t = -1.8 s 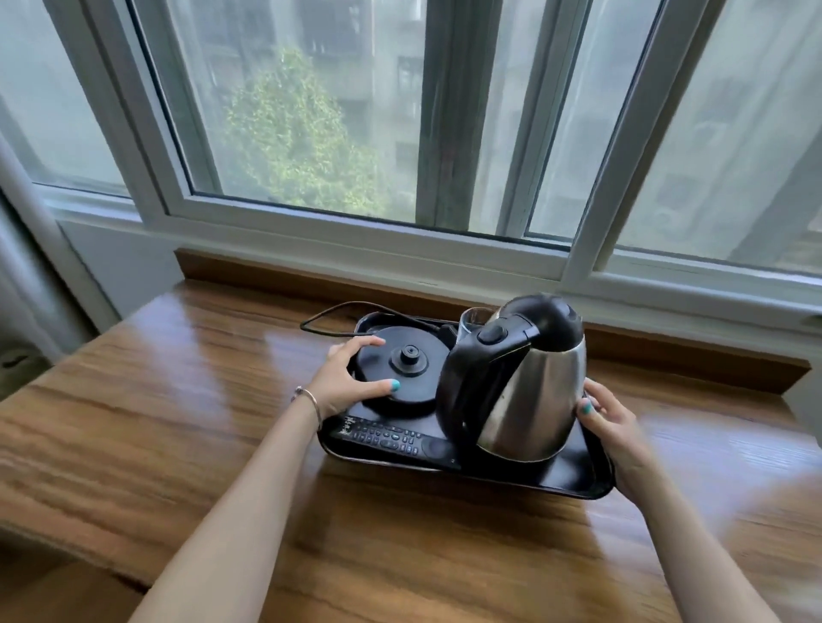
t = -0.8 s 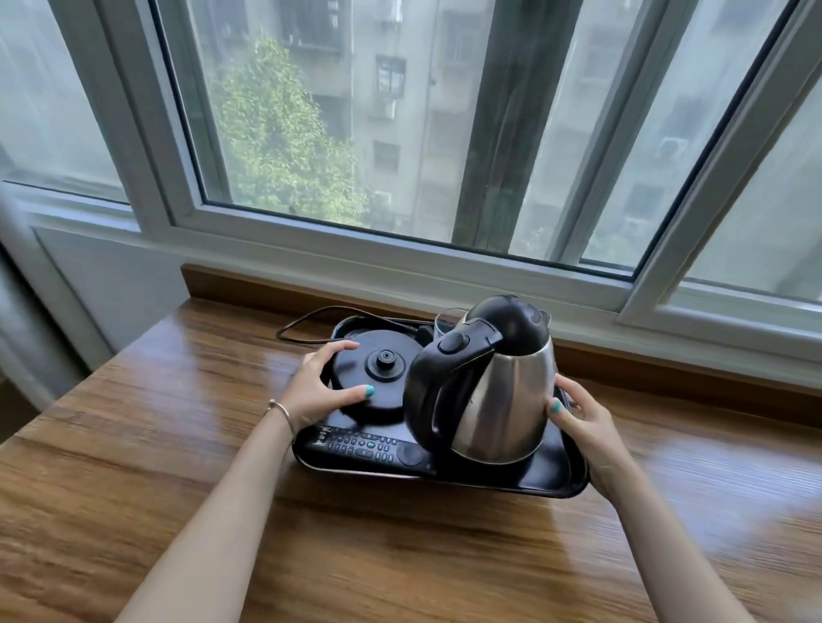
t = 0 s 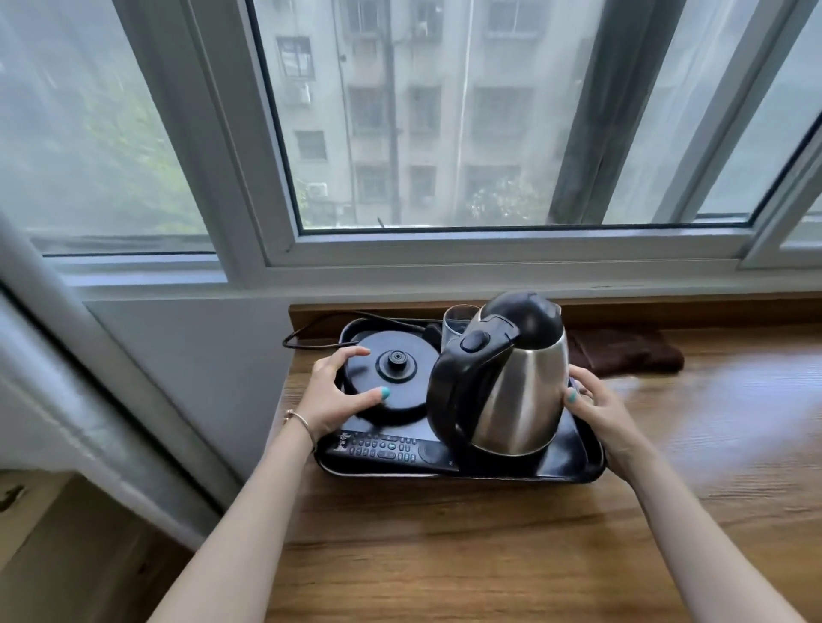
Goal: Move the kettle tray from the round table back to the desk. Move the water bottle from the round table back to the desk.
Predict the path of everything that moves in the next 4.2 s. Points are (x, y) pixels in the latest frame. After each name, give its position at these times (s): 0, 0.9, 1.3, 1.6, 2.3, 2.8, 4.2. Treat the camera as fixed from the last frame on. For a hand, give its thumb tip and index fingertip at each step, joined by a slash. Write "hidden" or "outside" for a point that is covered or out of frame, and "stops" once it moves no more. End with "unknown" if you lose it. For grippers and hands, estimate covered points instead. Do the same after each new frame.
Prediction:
black tray with steel kettle, base, remote and glasses: (459, 401) (400, 403) (401, 404) (403, 406) (402, 407) (402, 407) hidden
left hand: (388, 396)/(376, 354) (334, 398)/(324, 363) (339, 398)/(329, 365) (336, 386)/(325, 359) (363, 409)/(350, 377) (459, 470)/(419, 474) outside
right hand: (558, 394)/(545, 366) (487, 390)/(486, 359) (486, 392)/(487, 362) (486, 391)/(488, 359) (523, 412)/(539, 374) (658, 473)/(654, 431) outside

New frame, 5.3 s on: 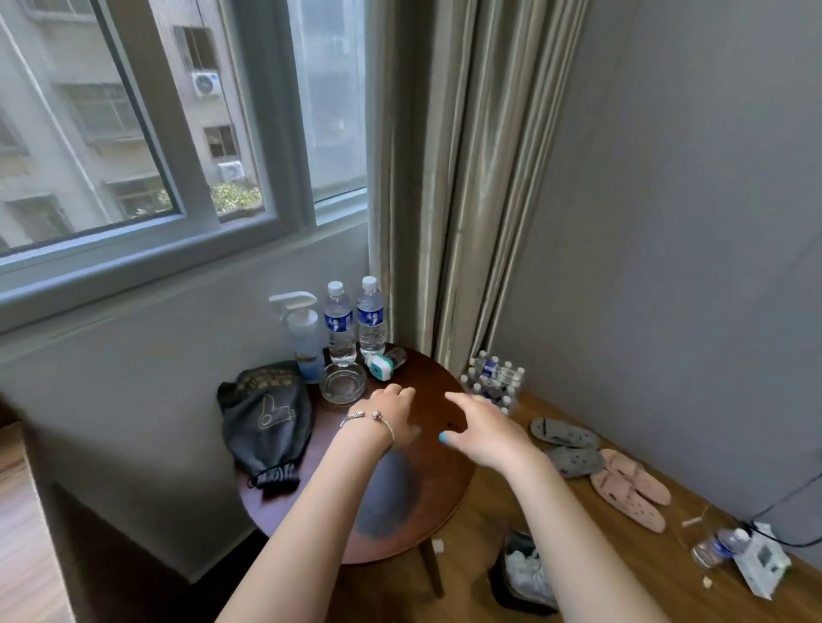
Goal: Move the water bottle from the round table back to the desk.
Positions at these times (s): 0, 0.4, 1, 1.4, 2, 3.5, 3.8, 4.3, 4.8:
water bottle with blue label: (339, 325) (339, 325) (339, 325) (339, 325) (349, 322) (113, 372) outside outside outside
water bottle with blue label: (371, 320) (371, 320) (371, 320) (371, 320) (372, 315) (178, 333) outside outside outside
left hand: (421, 425)/(413, 386) (405, 364)/(392, 328) (357, 304)/(335, 270) (357, 310)/(335, 285) (360, 311)/(345, 287) (143, 344)/(77, 286) outside outside outside
right hand: (440, 428)/(445, 385) (415, 353)/(418, 326) (368, 302)/(366, 261) (368, 315)/(359, 272) (370, 311)/(360, 278) (162, 345)/(118, 255) outside outside outside

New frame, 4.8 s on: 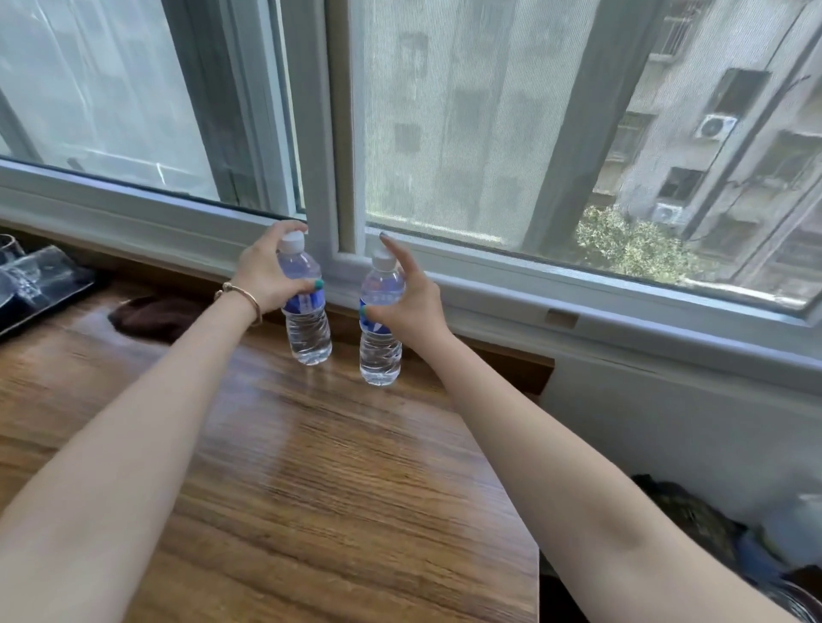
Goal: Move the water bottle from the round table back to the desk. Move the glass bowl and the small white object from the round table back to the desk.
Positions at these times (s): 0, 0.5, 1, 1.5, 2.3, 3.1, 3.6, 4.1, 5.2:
clear glass bowl (ashtray): (790, 604) (790, 604) (790, 604) (790, 604) (790, 604) (790, 604) outside outside (773, 599)
left hand: (322, 284)/(308, 231) (329, 288)/(301, 216) (393, 373)/(348, 297) (555, 482)/(556, 436) outside outside/(813, 587) outside/(798, 588) outside/(799, 592) outside/(763, 526)
right hand: (368, 314)/(381, 238) (365, 324)/(411, 246) (429, 385)/(462, 306) (577, 511)/(597, 423) outside outside outside outside outside

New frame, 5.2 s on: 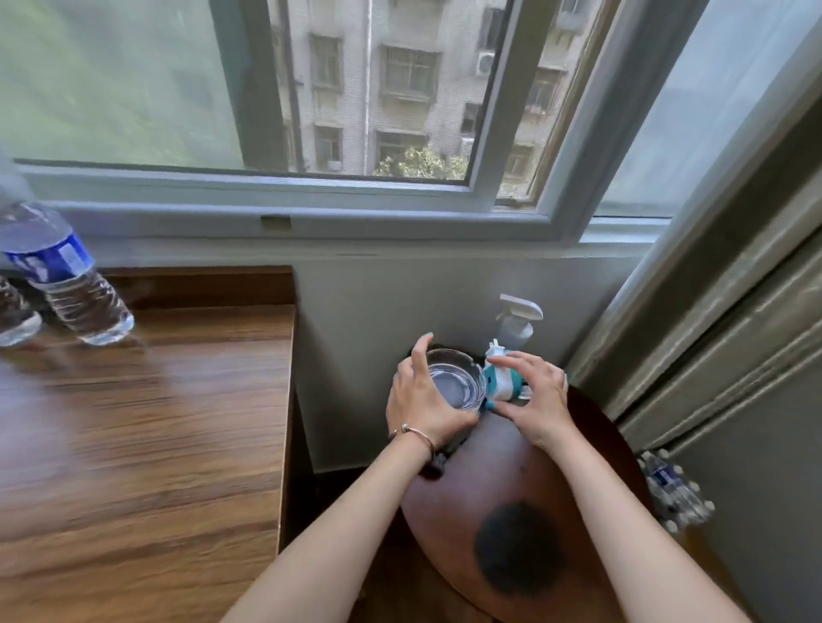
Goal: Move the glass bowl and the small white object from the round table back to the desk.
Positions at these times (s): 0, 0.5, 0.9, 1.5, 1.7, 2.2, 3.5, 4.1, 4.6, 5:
clear glass bowl (ashtray): (451, 382) (357, 386) (233, 422) outside outside outside outside outside outside outside
small white and teal plug-in device: (505, 382) (414, 369) (313, 383) outside outside outside outside outside outside outside
left hand: (480, 409)/(432, 334) (398, 410)/(317, 339) (290, 437)/(153, 377) outside outside outside outside outside outside outside
right hand: (485, 406)/(488, 360) (403, 394)/(395, 349) (307, 415)/(286, 366) outside outside outside outside outside outside outside

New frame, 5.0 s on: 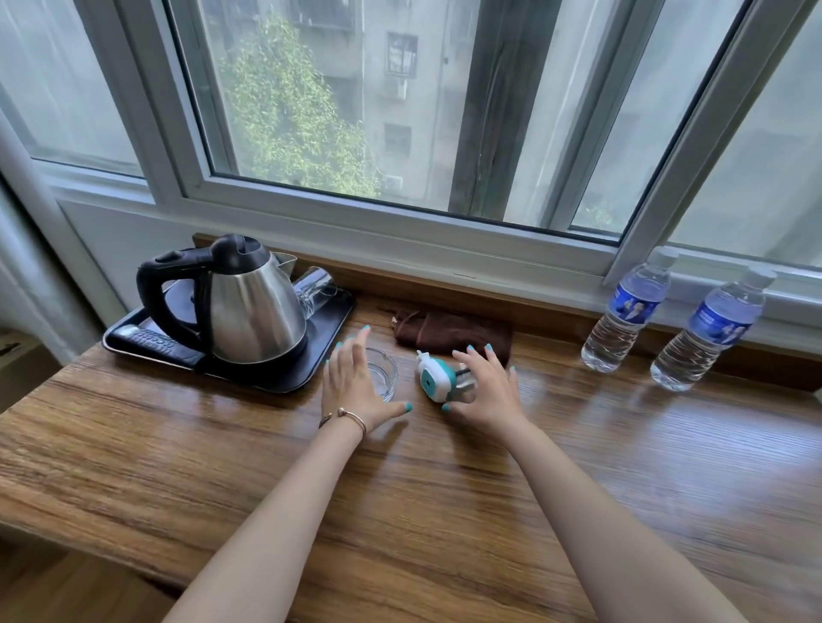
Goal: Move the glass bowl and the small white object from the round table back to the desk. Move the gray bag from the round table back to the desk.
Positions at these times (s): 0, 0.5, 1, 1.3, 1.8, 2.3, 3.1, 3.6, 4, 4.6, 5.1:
left hand: (410, 402)/(362, 324) (484, 400)/(464, 331) (730, 495)/(721, 459) outside outside outside outside outside outside outside outside
right hand: (443, 405)/(454, 349) (508, 420)/(523, 366) (734, 512)/(751, 463) outside outside outside outside outside outside outside outside

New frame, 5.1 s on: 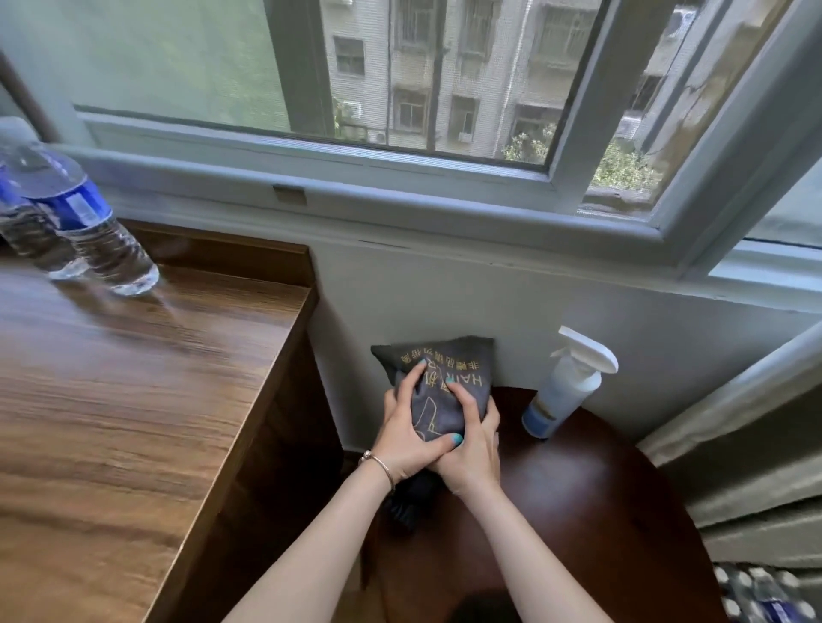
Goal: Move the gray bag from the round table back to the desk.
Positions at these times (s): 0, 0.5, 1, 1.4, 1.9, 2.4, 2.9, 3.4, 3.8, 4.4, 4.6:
gray drawstring hair dryer bag: (434, 401) (351, 365) (241, 342) (106, 337) (59, 368) (63, 366) (75, 365) (45, 379) stops
left hand: (458, 438)/(427, 362) (352, 413)/(310, 323) (191, 401)/(154, 300) (16, 389)/outside outside outside outside (44, 377)/outside (155, 374)/(117, 295) (148, 401)/(122, 323) (150, 415)/(127, 338)
right hand: (422, 445)/(446, 384) (315, 425)/(331, 348) (150, 419)/(172, 326) outside outside outside outside outside (57, 436)/(104, 298) (53, 472)/(112, 330) (50, 481)/(126, 340)

